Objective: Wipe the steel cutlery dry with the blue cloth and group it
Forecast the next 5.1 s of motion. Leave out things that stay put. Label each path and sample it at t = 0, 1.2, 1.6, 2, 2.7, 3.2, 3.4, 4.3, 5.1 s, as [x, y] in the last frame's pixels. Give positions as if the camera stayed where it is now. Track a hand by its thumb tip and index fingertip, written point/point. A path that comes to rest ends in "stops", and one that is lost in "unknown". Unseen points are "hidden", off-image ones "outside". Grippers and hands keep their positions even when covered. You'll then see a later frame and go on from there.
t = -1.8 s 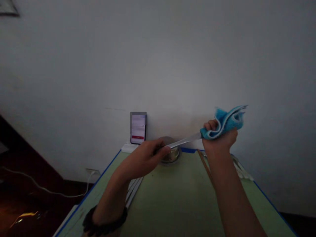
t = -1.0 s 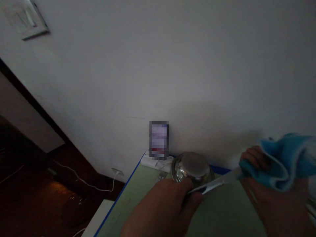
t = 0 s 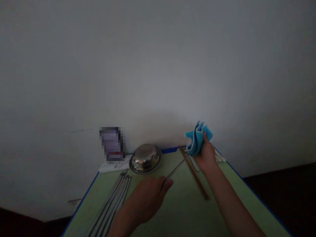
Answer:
blue cloth: [197, 138] [228, 134] [222, 136] [217, 137] [176, 154] [175, 150] [174, 148] [175, 144] [191, 138]
steel table knife: [180, 164] [185, 168] [193, 171] stops
steel table knife: hidden hidden hidden hidden hidden [106, 216] [89, 225] [162, 189] [183, 150]
left hand: [171, 182]/[166, 194] [189, 172]/[185, 176] [197, 172]/[192, 174] [194, 172]/[191, 174] [115, 192]/[114, 188] [111, 204]/[110, 204] [106, 199]/[102, 207] [170, 166]/[168, 174] [179, 173]/[177, 185]
right hand: [203, 133]/[197, 133] [236, 126]/[230, 134] [228, 127]/[223, 135] [222, 128]/[217, 136] [181, 144]/[175, 143] unknown

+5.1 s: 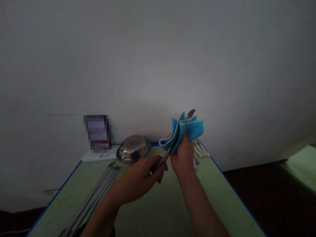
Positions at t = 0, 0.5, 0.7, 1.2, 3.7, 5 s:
blue cloth: [181, 132] [177, 128] [169, 133] [176, 130] hidden [189, 131]
steel table knife: [172, 144] [166, 145] [162, 145] [171, 146] [171, 147] [174, 152]
left hand: [166, 164]/[163, 175] [161, 159]/[162, 168] [161, 155]/[159, 164] [168, 155]/[168, 165] [158, 159]/[156, 168] [160, 168]/[157, 179]
right hand: [184, 127]/[178, 127] [188, 124]/[180, 119] [171, 133]/[167, 132] [190, 125]/[180, 124] unknown

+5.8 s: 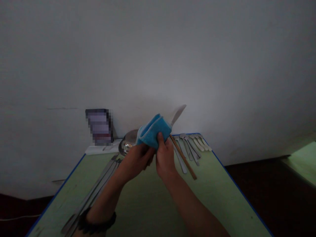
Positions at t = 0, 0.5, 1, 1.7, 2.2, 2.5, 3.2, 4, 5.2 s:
blue cloth: [154, 132] [190, 125] [199, 123] [211, 120] [210, 119] [208, 120] [190, 124] [146, 130] [155, 126]
steel table knife: [163, 136] [170, 153] [178, 178] [179, 156] [179, 155] [180, 155] [181, 158] hidden hidden
steel table knife: hidden hidden hidden hidden hidden hidden hidden [97, 194] [128, 133]
left hand: [156, 149]/[152, 160] [153, 173]/[145, 181] [180, 183]/[173, 187] [185, 155]/[179, 161] [184, 155]/[180, 163] [185, 154]/[180, 162] [174, 154]/[172, 156] [104, 189]/[105, 177] [119, 139]/[128, 142]
right hand: [162, 133]/[155, 138] [197, 124]/[190, 126] unknown

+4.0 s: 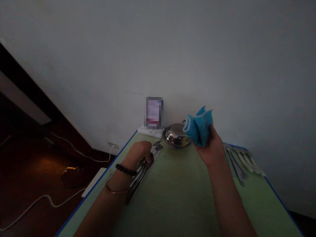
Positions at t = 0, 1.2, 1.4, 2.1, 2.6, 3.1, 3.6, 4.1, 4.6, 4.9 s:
blue cloth: [199, 126] [215, 124] [226, 119] [229, 129] [216, 127] [269, 137] [220, 125] [225, 138] [227, 141] [275, 149]
steel table knife: [144, 164] [191, 123] [185, 116] [213, 148] [225, 135] [229, 151] [204, 139] [206, 147] [216, 144] [236, 153]
left hand: [149, 163]/[149, 153] [184, 126]/[187, 131] [182, 126]/[186, 131] [205, 158]/[201, 167] [207, 149]/[200, 159] [209, 160]/[198, 169] [195, 148]/[189, 155] [200, 154]/[192, 162] [209, 152]/[202, 160] [213, 160]/[200, 169]
right hand: [209, 125]/[201, 119] [230, 125]/[219, 115] [240, 126]/[232, 115] [235, 128]/[230, 121] [226, 131]/[215, 131] [251, 133]/[259, 137] [226, 126]/[224, 121] [228, 131]/[226, 138] [246, 129]/[235, 143] [283, 134]/[269, 149]

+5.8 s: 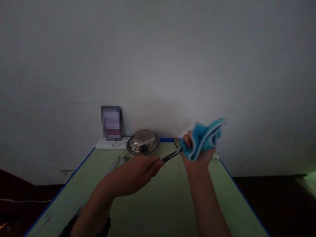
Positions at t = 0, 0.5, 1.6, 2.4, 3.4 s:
blue cloth: [204, 139] [178, 141] [187, 128] hidden [183, 128]
steel table knife: [180, 150] [172, 146] [173, 147] [166, 142] [165, 149]
left hand: [161, 163]/[151, 176] [163, 158]/[158, 170] [157, 163]/[150, 178] [151, 163]/[145, 175] [143, 174]/[135, 187]
right hand: [213, 127]/[204, 140] [194, 126]/[187, 140] [195, 123]/[185, 118] unknown

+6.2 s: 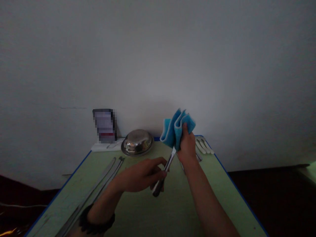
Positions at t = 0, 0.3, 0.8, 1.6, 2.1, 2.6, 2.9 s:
blue cloth: [177, 128] [214, 127] [210, 125] [198, 126] [167, 142] [148, 134] [145, 138]
steel table knife: [171, 159] [179, 172] [180, 152] [180, 156] hidden hidden hidden
left hand: [167, 174]/[166, 174] [181, 184]/[176, 186] [186, 158]/[181, 162] [183, 154]/[176, 162] [117, 169]/[112, 167] [107, 177]/[107, 175] [104, 174]/[102, 176]
right hand: [188, 123]/[180, 125] [224, 123]/[215, 124] [221, 120]/[210, 123] [209, 122]/[199, 124] [174, 136]/[170, 135] [151, 125]/[151, 125] [146, 128]/[147, 130]

